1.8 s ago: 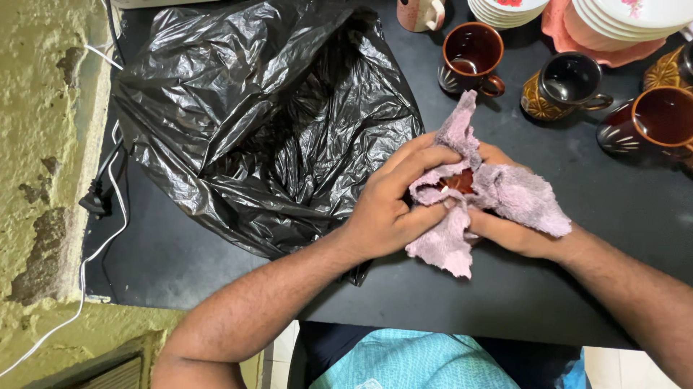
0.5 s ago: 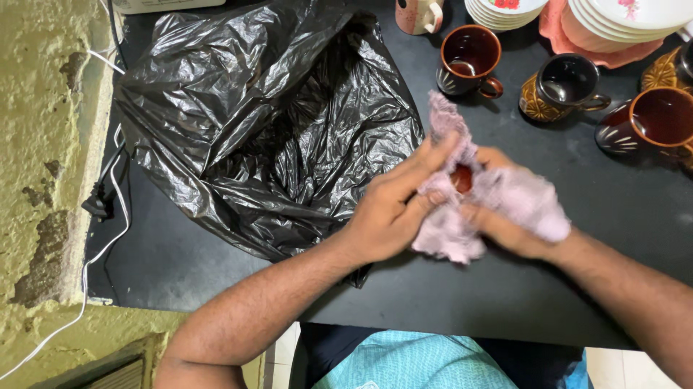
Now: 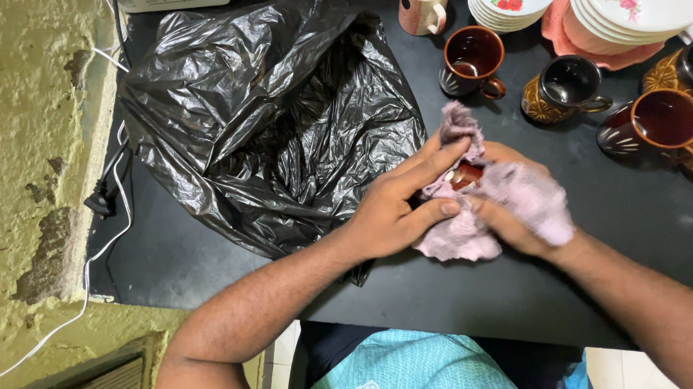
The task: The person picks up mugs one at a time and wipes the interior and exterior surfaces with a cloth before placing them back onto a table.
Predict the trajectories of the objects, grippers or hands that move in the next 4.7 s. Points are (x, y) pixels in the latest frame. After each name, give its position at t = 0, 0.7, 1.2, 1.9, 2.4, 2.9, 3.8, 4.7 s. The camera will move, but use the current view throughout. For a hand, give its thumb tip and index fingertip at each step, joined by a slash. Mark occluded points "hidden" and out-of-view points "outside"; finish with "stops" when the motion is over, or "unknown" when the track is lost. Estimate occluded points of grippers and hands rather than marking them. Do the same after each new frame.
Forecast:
pink cloth: (493, 200) (509, 191) (502, 190) (489, 186) (505, 173) (473, 171) (478, 211) (500, 241)
brown mug with white petal pattern: (463, 182) (466, 185) (467, 182) (465, 189) (478, 179) (487, 177) (473, 202) (470, 222)
left hand: (453, 209)/(459, 148) (461, 241)/(438, 128) (416, 217)/(452, 147) (411, 203)/(461, 167) (397, 212)/(455, 165) (372, 172)/(431, 152) (457, 215)/(461, 146) (457, 209)/(478, 180)
right hand: (464, 198)/(464, 156) (463, 205)/(481, 157) (460, 201)/(482, 137) (458, 212)/(485, 149) (475, 188)/(505, 133) (485, 178)/(480, 165) (461, 231)/(471, 177) (468, 229)/(470, 180)

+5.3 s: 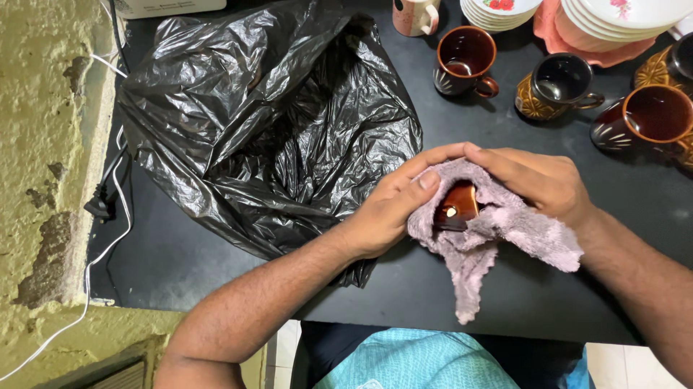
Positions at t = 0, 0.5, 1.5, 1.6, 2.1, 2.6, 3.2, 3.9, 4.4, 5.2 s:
pink cloth: (489, 221) (495, 217) (489, 182) (492, 179) (444, 198) (453, 224) (443, 199) (439, 234) (439, 210) (431, 208)
brown mug with white petal pattern: (460, 205) (440, 201) (424, 203) (425, 205) (421, 198) (437, 223) (427, 210) (421, 234) (421, 215) (429, 211)
left hand: (436, 176)/(467, 149) (410, 156)/(449, 167) (395, 159)/(435, 157) (396, 161)/(438, 159) (410, 162)/(439, 158) (435, 198)/(459, 180) (425, 180)/(455, 176) (409, 206)/(437, 182) (422, 173)/(431, 189) (423, 187)/(428, 166)
right hand: (477, 209)/(472, 149) (483, 212)/(471, 155) (571, 126)/(526, 130) (574, 126)/(530, 130) (435, 269)/(454, 210) (482, 270)/(474, 253) (432, 262)/(448, 227) (494, 322)/(438, 277) (442, 245)/(441, 231) (436, 239)/(432, 248)

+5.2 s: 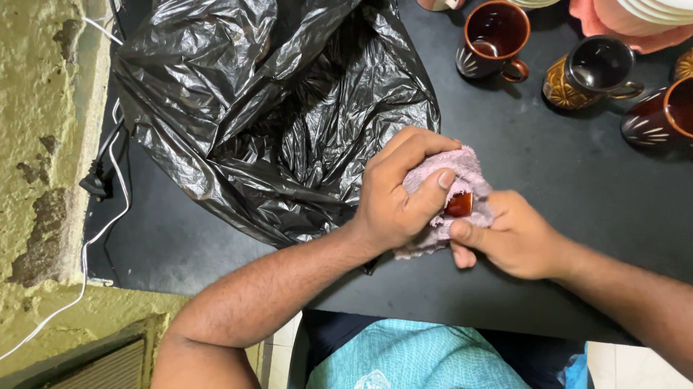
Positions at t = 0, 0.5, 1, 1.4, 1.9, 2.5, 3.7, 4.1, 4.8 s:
pink cloth: (449, 194) (468, 202) (470, 215) (460, 187) (468, 215) (531, 180) (474, 217) (484, 202) (465, 204)
brown mug with white petal pattern: (449, 200) (468, 207) (473, 237) (437, 181) (452, 216) (422, 177) (460, 215) (472, 213) (462, 200)
left hand: (445, 174)/(451, 150) (467, 236)/(449, 144) (464, 233)/(469, 184) (430, 138)/(453, 156) (443, 183)/(451, 173) (390, 120)/(445, 142) (461, 194)/(482, 178) (453, 195)/(481, 166) (444, 148)/(475, 147)
right hand: (451, 227)/(446, 235) (528, 210)/(464, 218) (482, 301)/(466, 268) (457, 231)/(459, 211) (454, 294)/(441, 256) (617, 156)/(568, 123) (468, 191)/(489, 180) (467, 185)/(494, 150) (465, 163)/(480, 141)

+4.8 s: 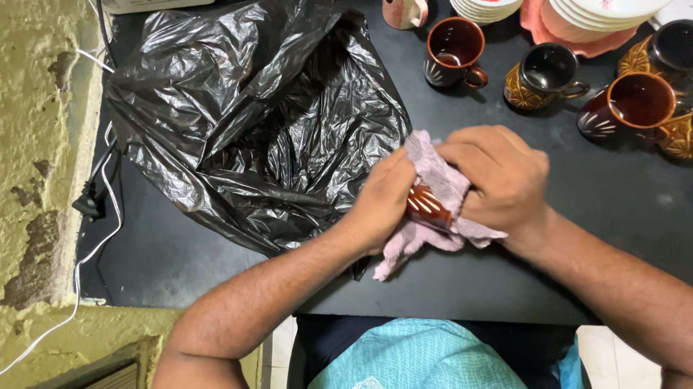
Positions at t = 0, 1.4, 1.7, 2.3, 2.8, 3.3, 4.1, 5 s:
pink cloth: (439, 203) (485, 200) (481, 188) (463, 160) (481, 182) (495, 186) (435, 161) (453, 230)
brown mug with white petal pattern: (435, 200) (452, 175) (462, 158) (452, 174) (453, 189) (404, 175) (439, 207) (564, 100)
left hand: (416, 155)/(444, 153) (434, 165)/(441, 118) (451, 183)/(448, 123) (452, 193)/(443, 130) (458, 218)/(451, 148) (383, 148)/(413, 140) (408, 147)/(452, 177) (428, 252)/(408, 257)
right hand: (434, 165)/(444, 143) (435, 200)/(445, 162) (442, 194)/(472, 125) (456, 211)/(456, 171) (510, 228)/(448, 175) (488, 224)/(486, 168) (424, 228)/(453, 149) (532, 136)/(599, 62)

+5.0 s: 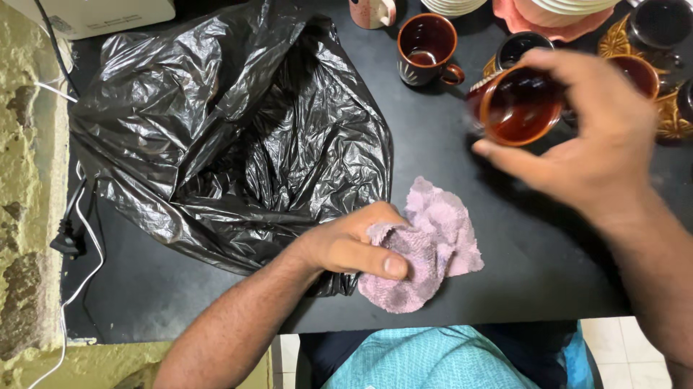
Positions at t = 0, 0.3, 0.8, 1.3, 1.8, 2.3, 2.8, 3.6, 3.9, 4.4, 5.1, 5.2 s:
pink cloth: (424, 246) (422, 247) (418, 252) (417, 256) (414, 259) (420, 259) (406, 249) (445, 185) (442, 182) (447, 194) (438, 198) (436, 198)
brown mug with white petal pattern: (514, 106) (462, 124) (446, 127) (436, 128) (430, 124) (431, 103) (409, 142) stops
brown mug with white petal pattern: hidden hidden hidden hidden hidden hidden hidden (129, 169) (129, 169) (167, 149) (205, 128) (204, 133)
black plastic bag: (240, 146) (240, 146) (240, 146) (240, 146) (240, 146) (240, 146) (240, 146) (248, 171) (234, 161) (240, 168) stops
left hand: (401, 272)/(384, 278) (410, 275)/(403, 279) (415, 282)/(422, 283) (419, 286)/(436, 279) (416, 287)/(427, 285) (425, 290)/(423, 285) (408, 248)/(416, 228) (142, 134)/(116, 85) (136, 145)/(88, 72) (191, 119)/(182, 129) (194, 103)/(180, 112) (199, 101)/(185, 104)
right hand: (491, 142)/(540, 67) (443, 161)/(469, 85) (432, 161)/(453, 89) (422, 159)/(443, 89) (416, 157)/(439, 79) (415, 138)/(469, 95) (445, 222)/(409, 197) (500, 121)/(453, 126) (500, 135)/(464, 133) (476, 164)/(457, 142) (474, 165)/(450, 139) (473, 166)/(445, 135)

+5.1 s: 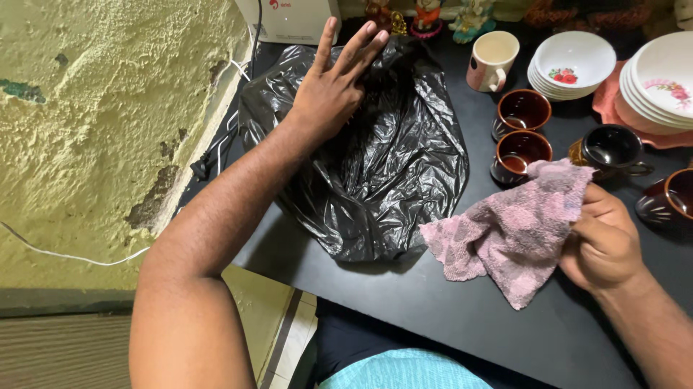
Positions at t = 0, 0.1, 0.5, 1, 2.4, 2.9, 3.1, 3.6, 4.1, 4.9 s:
pink cloth: (518, 232) (515, 232) (517, 230) (624, 210) (528, 259) (564, 295) (591, 268) (531, 246) (530, 266) (548, 263)
brown mug with white petal pattern: (363, 106) (361, 108) (385, 118) (481, 164) (502, 224) (505, 277) (538, 253) (512, 212) (499, 219) (515, 219)
left hand: (350, 94)/(338, 97) (355, 93)/(344, 92) (377, 94)/(368, 104) (456, 202)/(469, 131) (495, 268)/(495, 226) (482, 232)/(508, 228) (483, 226)/(501, 205) (492, 256)/(511, 197) (490, 259)/(502, 202) (499, 264)/(503, 208)
right hand: (563, 213)/(547, 185) (562, 214)/(543, 181) (562, 207)/(545, 188) (641, 233)/(643, 209) (505, 272)/(510, 237) (556, 305)/(525, 268) (584, 266)/(564, 235) (537, 239)/(519, 217) (509, 267)/(505, 235) (525, 252)/(527, 226)

